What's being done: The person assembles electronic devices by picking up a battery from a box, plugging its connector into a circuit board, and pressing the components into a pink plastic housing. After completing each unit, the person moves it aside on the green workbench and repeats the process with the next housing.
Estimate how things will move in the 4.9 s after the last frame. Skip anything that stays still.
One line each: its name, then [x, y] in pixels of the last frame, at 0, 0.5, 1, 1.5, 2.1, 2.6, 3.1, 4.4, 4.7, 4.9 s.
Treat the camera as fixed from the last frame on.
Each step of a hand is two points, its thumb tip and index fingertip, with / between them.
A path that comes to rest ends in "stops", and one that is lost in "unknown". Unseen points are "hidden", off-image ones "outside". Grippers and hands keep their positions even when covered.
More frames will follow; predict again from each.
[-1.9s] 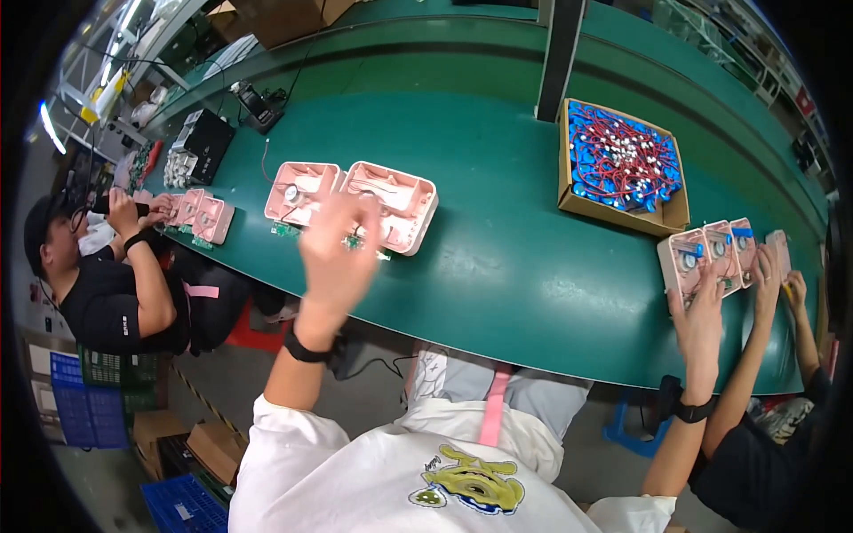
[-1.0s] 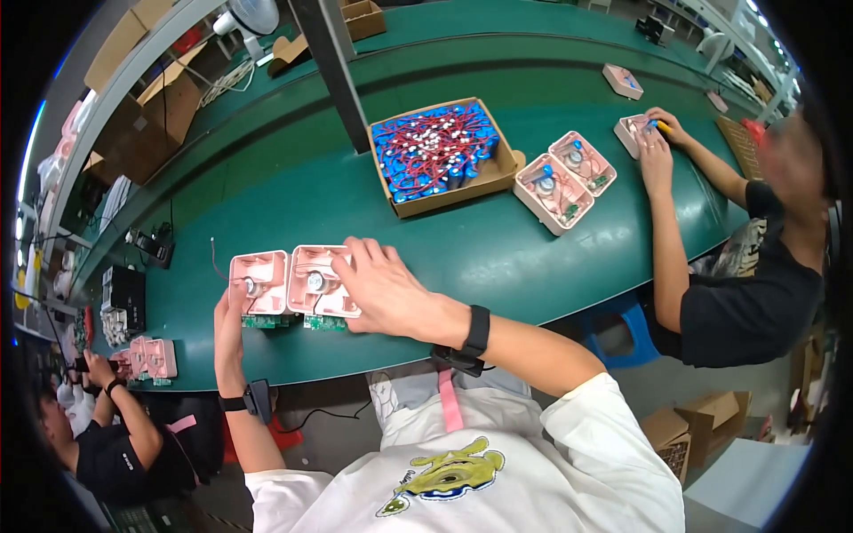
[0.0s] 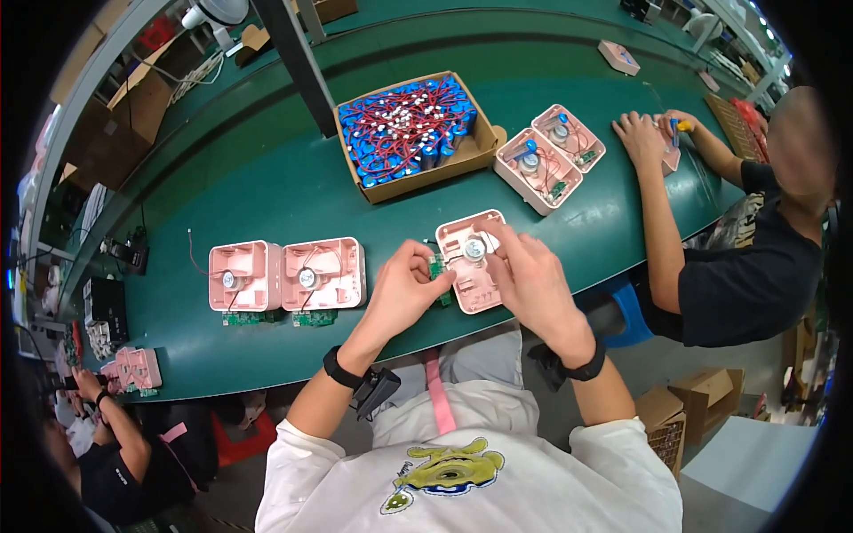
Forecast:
green circuit board: [440, 277] [446, 254] [446, 258] [445, 256] [448, 256] stops
left hand: [450, 275]/[431, 260] [454, 263]/[442, 250] [456, 268]/[444, 255] [453, 262]/[445, 249] [455, 265]/[449, 251] stops
right hand: [491, 264]/[494, 229] [503, 222]/[485, 216] [498, 205]/[484, 200] [482, 239]/[479, 242] [471, 251]/[476, 250] [472, 255]/[473, 254] [473, 252]/[475, 246] [468, 257]/[474, 255] stops

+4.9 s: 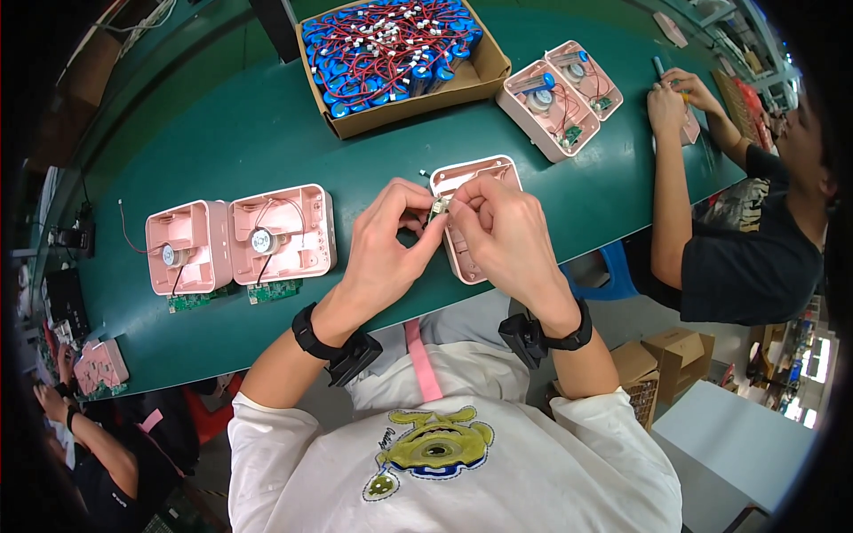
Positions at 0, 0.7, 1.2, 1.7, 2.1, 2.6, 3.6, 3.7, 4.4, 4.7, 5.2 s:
blue battery with red wire: hidden hidden [442, 75] [432, 78] [499, 76] [468, 86] hidden hidden hidden hidden [480, 191]
green circuit board: [437, 208] [429, 205] [435, 209] [436, 209] [434, 211] [434, 212] [433, 210] [435, 206] [431, 213] [430, 214] [469, 249]
left hand: [443, 219]/[429, 204] [438, 215]/[424, 205] [443, 218]/[431, 206] [442, 218]/[432, 206] [443, 220]/[433, 207] [441, 223]/[429, 211] [443, 216]/[430, 204] [443, 215]/[430, 202] [439, 219]/[432, 208] [442, 218]/[432, 208] [453, 229]/[448, 218]
right hand: [458, 205]/[464, 206] [472, 145]/[473, 133] [454, 69]/[458, 67] [453, 60]/[459, 57] [480, 41]/[483, 38] [493, 39]/[480, 50] [472, 180]/[478, 180] [464, 195]/[470, 193] [457, 216]/[455, 209] [456, 213]/[457, 197] [453, 279]/[499, 177]

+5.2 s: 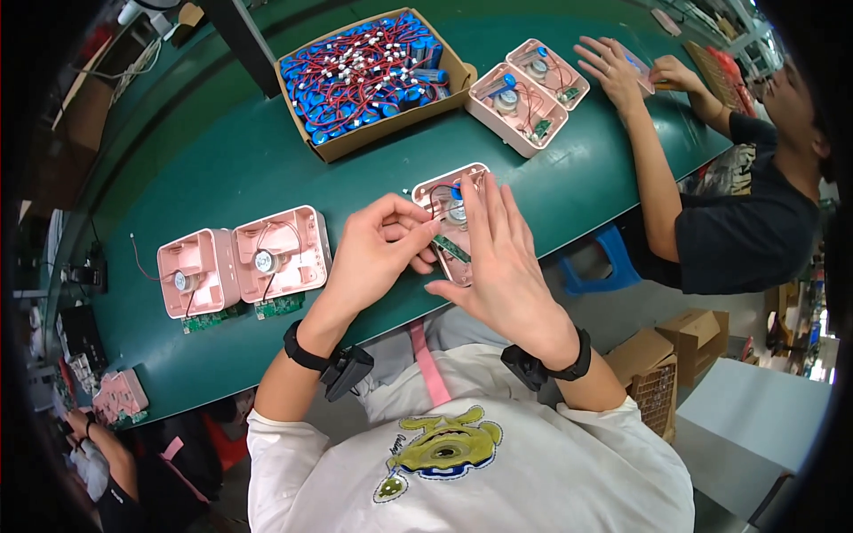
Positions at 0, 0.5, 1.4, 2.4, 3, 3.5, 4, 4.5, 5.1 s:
pink housing with speaker: [457, 223] [480, 203] [539, 109] [531, 112] stops
pink housing with speaker: [281, 255] [281, 255] [302, 249] [310, 265] [345, 237] [427, 251] [432, 259] stops
blue battery with red wire: [457, 193] [477, 186] hidden [516, 90] stops
green circuit board: [450, 248] [486, 246] hidden [547, 137] stops
green circuit board: [280, 306] [280, 306] hidden [292, 314] [332, 286] [373, 252] [377, 243] [374, 246] [386, 249]
left hand: [436, 232]/[431, 223] [457, 263]/[457, 239] [333, 282]/[305, 272] [285, 322]/[280, 302] [263, 319]/[258, 295] [395, 259]/[376, 244] [389, 247]/[373, 239] [390, 248]/[373, 240] [395, 256]/[383, 243]
right hand: [443, 279]/[471, 178] [474, 247]/[492, 165] [539, 108]/[545, 64] [408, 156]/[404, 118] [375, 284]/[349, 194] [448, 274]/[451, 209] [445, 270]/[442, 259] [427, 229]/[422, 221] [405, 240]/[406, 232]

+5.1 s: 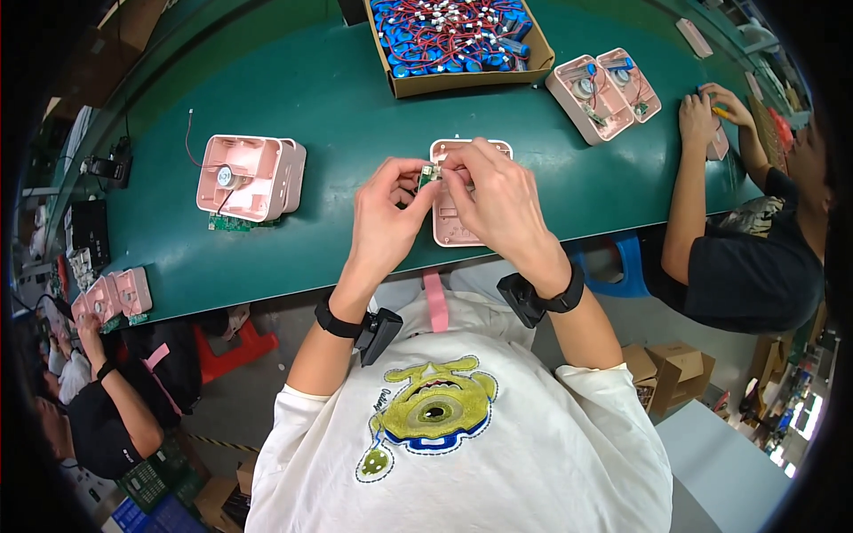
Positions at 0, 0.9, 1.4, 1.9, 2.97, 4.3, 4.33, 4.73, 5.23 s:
blue battery with red wire: hidden hidden [500, 58] [516, 45] [509, 151] [496, 212] [496, 213] [490, 203] [488, 186]
green circuit board: [428, 177] [425, 179] [425, 183] [428, 184] [430, 177] [438, 168] [439, 169] [446, 149] [463, 226]
left hand: [437, 185]/[427, 171] [436, 187]/[428, 172] [434, 187]/[425, 172] [436, 188]/[428, 173] [439, 184]/[430, 173] [443, 174]/[436, 158] [441, 172]/[435, 156] [453, 155]/[451, 141] [447, 238]/[446, 206]
right hand: [451, 172]/[454, 165] [449, 177]/[449, 168] [507, 62]/[516, 58] [580, 1]/outside [540, 108]/[522, 99] [462, 164]/[468, 159] [474, 158]/[480, 150] [489, 195]/[504, 181] [486, 196]/[498, 193]

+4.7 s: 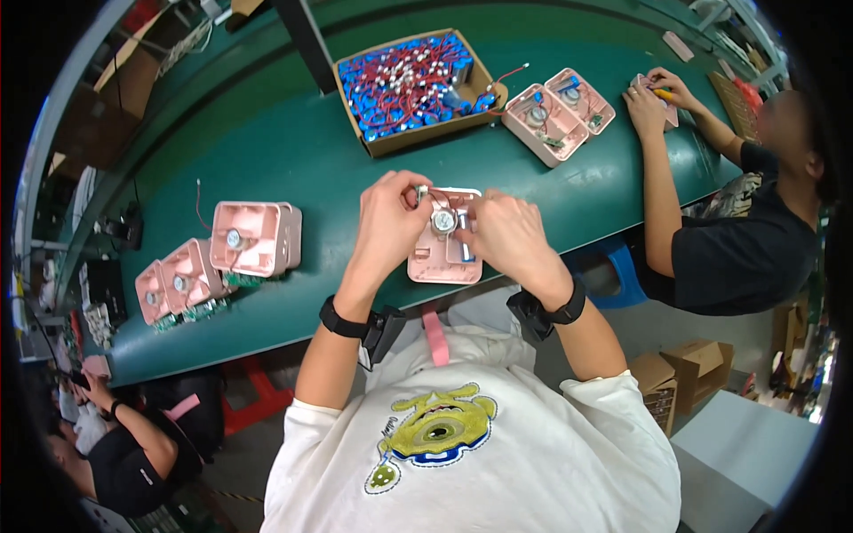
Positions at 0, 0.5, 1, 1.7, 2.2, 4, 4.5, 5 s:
pink housing with speaker: [545, 124] [545, 124] [545, 124] [545, 124] [545, 124] [555, 89] [524, 115] [524, 115]
pink housing with speaker: [445, 236] [445, 236] [445, 236] [453, 235] [455, 238] [537, 127] [527, 147] [527, 147]
blue battery with red wire: [465, 236] [459, 221] [467, 218] [468, 212] [440, 210] hidden [521, 89] [521, 89]
green circuit board: [418, 195] [456, 255] [462, 251] [454, 254] [469, 257] hidden [558, 133] [558, 133]
left hand: [426, 199]/[423, 187] [432, 274]/[426, 244] [437, 271]/[431, 242] [456, 275]/[442, 250] [464, 279]/[450, 259] unknown
right hand: [465, 230]/[476, 214] [462, 231]/[472, 226] [459, 239]/[476, 234] [467, 220]/[469, 203] [448, 219]/[442, 207] [514, 129]/[528, 89] [412, 248]/[404, 198] [297, 272]/[261, 222]

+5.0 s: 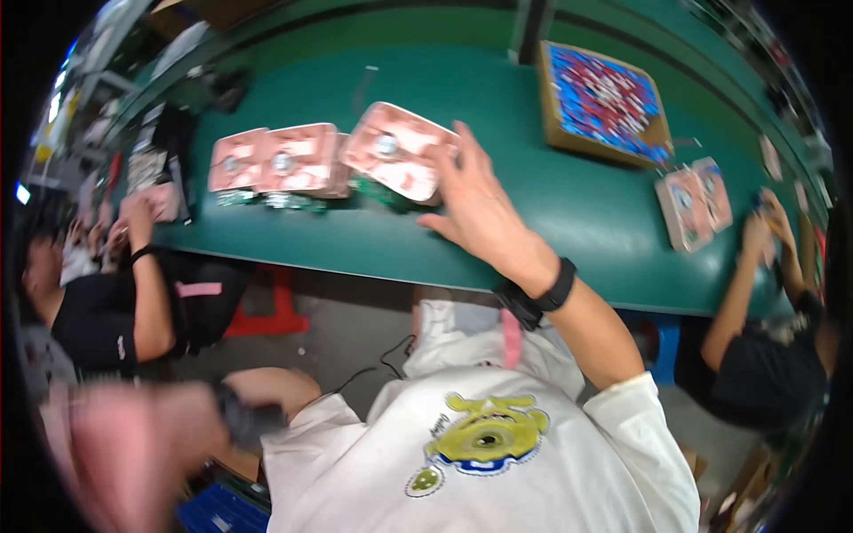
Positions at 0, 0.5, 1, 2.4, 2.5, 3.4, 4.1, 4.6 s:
stack of pink housings: [399, 152] [402, 154] [456, 183] [527, 221] stops
stack of pink housings: [301, 160] [304, 162] [325, 163] stops
stack of pink housings: [239, 160] [243, 162] [251, 142] [265, 117] stops
green circuit board: [377, 192] [382, 194] [414, 231] [452, 230] [454, 223] [467, 198] [473, 195] [475, 197]
right hand: [431, 212]/[429, 145] [432, 203]/[433, 143] [471, 248]/[495, 187] [532, 82]/[509, 87] [550, 100]/[522, 100] [600, 174]/[584, 170] [511, 198]/[518, 192] [506, 219]/[514, 210]

